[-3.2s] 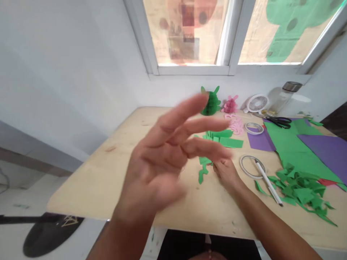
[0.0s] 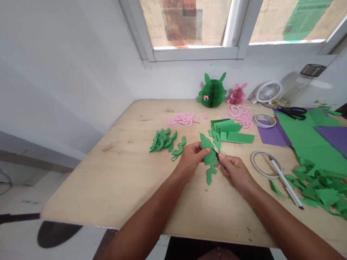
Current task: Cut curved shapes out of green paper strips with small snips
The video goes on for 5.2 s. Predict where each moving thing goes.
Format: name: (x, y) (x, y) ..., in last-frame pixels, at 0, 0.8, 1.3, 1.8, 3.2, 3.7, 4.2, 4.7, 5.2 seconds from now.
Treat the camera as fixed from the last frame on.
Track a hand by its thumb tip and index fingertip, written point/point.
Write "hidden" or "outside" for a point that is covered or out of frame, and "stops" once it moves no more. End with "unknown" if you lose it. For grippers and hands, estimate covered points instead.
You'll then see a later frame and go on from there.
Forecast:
right hand: (219, 153)/(217, 168) (218, 154)/(217, 168) (219, 153)/(217, 168) (218, 154)/(216, 167) (217, 155)/(224, 169) stops

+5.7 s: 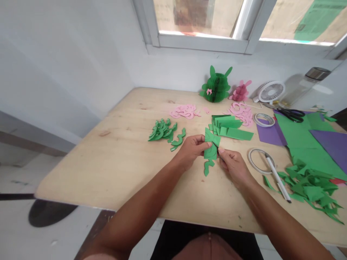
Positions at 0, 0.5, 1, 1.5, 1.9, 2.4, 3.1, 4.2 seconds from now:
right hand: (217, 149)/(225, 164) (218, 148)/(224, 163) (217, 149)/(221, 163) (218, 147)/(216, 161) stops

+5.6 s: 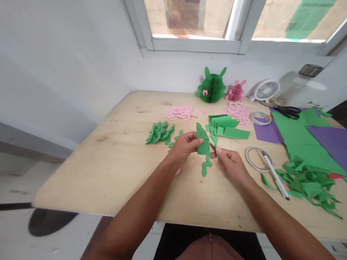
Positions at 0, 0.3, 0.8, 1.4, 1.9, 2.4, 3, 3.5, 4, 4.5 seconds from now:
right hand: (215, 148)/(211, 161) (215, 148)/(211, 161) (216, 147)/(219, 162) (216, 146)/(224, 164) (216, 147)/(224, 163) (216, 147)/(220, 163) (215, 147)/(213, 160) stops

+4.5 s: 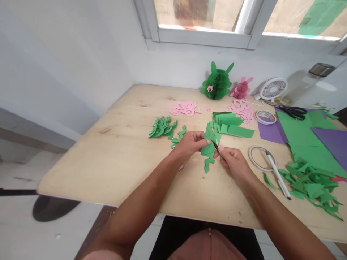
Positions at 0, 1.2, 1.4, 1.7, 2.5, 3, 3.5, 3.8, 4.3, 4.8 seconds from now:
green paper strip with drawn curves: (210, 140) (209, 140) (209, 141) (209, 141) (210, 141) (209, 141) (209, 142) (213, 156) (213, 152) (218, 142)
small thread snips: (217, 148) (217, 148) (217, 149) (217, 149) (217, 148) (217, 148) (228, 145) (232, 143) (235, 142) (245, 139)
left hand: (213, 142)/(211, 144) (211, 141)/(206, 144) (211, 141)/(206, 144) (212, 142)/(205, 144) (213, 141)/(205, 144) (213, 141)/(205, 144) (212, 141)/(204, 144) (217, 157)/(211, 158) (219, 151)/(212, 154) (220, 145)/(217, 147)
right hand: (218, 146)/(215, 159) (217, 145)/(215, 159) (217, 145)/(214, 159) (217, 145)/(215, 159) (218, 146)/(215, 159) (218, 145)/(214, 159) (229, 139)/(221, 149) (223, 144)/(222, 149) (224, 143)/(227, 149) (233, 138)/(237, 147)

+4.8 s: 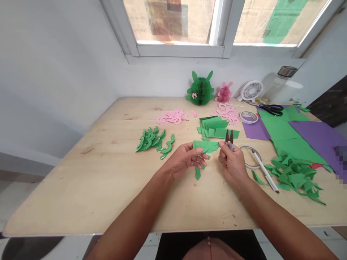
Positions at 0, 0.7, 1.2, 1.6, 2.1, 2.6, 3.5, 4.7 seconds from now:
green paper strip with drawn curves: (205, 147) (201, 141) (196, 138) (188, 134) (193, 139) stops
small thread snips: (230, 141) (223, 144) (219, 145) (208, 152) (205, 153) stops
left hand: (206, 150)/(205, 152) (205, 149)/(202, 151) (201, 145)/(199, 149) (193, 139)/(191, 141) (197, 144)/(196, 146) stops
right hand: (219, 141)/(224, 149) (214, 145)/(217, 150) (218, 142)/(212, 150) (209, 147)/(203, 158) (205, 150)/(201, 163) stops

